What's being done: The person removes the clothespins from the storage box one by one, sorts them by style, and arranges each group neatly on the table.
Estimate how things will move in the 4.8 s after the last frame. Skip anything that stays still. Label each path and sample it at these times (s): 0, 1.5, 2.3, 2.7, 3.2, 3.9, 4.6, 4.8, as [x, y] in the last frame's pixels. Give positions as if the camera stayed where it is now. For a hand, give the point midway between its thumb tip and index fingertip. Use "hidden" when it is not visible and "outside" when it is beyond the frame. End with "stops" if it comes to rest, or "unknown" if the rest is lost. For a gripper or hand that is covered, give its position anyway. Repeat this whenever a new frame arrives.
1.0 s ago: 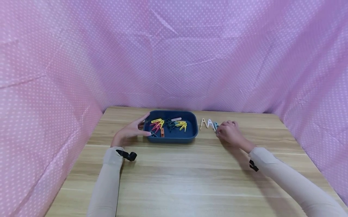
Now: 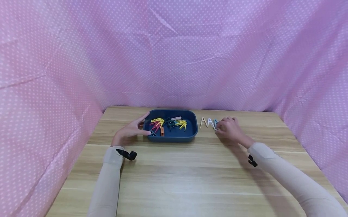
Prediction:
right hand: [217, 131] [182, 118] [177, 121] [176, 123] [176, 123] [175, 125] [177, 124] [179, 122]

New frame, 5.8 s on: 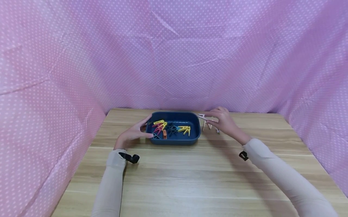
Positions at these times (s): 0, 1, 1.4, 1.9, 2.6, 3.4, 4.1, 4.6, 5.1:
pale pink clothespin: [202, 117] [230, 123] [229, 125] [227, 126] stops
right hand: [205, 119] [232, 125] [230, 128] [228, 130] [228, 131] [226, 130] [225, 127] [218, 121] [195, 118]

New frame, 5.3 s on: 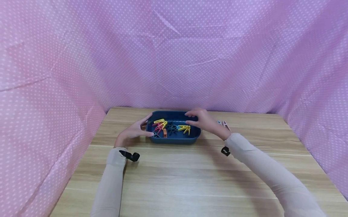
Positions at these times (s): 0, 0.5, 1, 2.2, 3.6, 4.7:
orange clothespin: [165, 133] [165, 133] [164, 134] [168, 133] [175, 123] [217, 117]
right hand: [184, 119] [165, 129] [160, 135] [171, 132] [179, 122] [223, 118]

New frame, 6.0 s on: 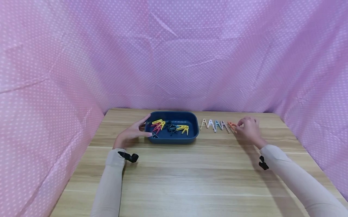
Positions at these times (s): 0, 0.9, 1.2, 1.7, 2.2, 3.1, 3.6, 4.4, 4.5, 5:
right hand: [239, 127] [236, 129] [235, 129] [234, 129] [232, 125] [209, 117] [191, 116] [170, 125] [167, 126] [158, 132]

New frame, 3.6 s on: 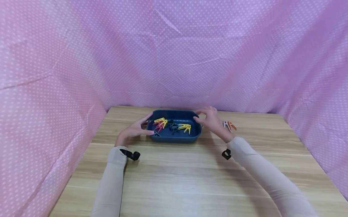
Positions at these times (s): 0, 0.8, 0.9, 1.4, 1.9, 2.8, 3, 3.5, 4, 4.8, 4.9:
gray-blue clothespin: [157, 133] [157, 133] [157, 133] [157, 133] [157, 133] [158, 134] [158, 134] [158, 132] [157, 129] [159, 120] [160, 119]
right hand: [193, 116] [172, 123] [169, 125] [160, 130] [157, 133] [160, 135] [161, 136] [161, 133] [160, 129] [164, 122] [165, 122]

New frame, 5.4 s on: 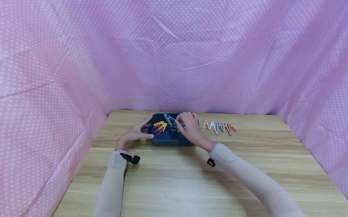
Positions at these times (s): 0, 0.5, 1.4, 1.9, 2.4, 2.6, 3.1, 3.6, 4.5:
gray-blue clothespin: [169, 119] [187, 120] [222, 122] [235, 121] [239, 123] [238, 124] [238, 125] stops
right hand: [175, 122] [194, 124] [228, 126] [242, 126] [246, 128] [246, 129] [246, 129] [245, 131] [244, 131]

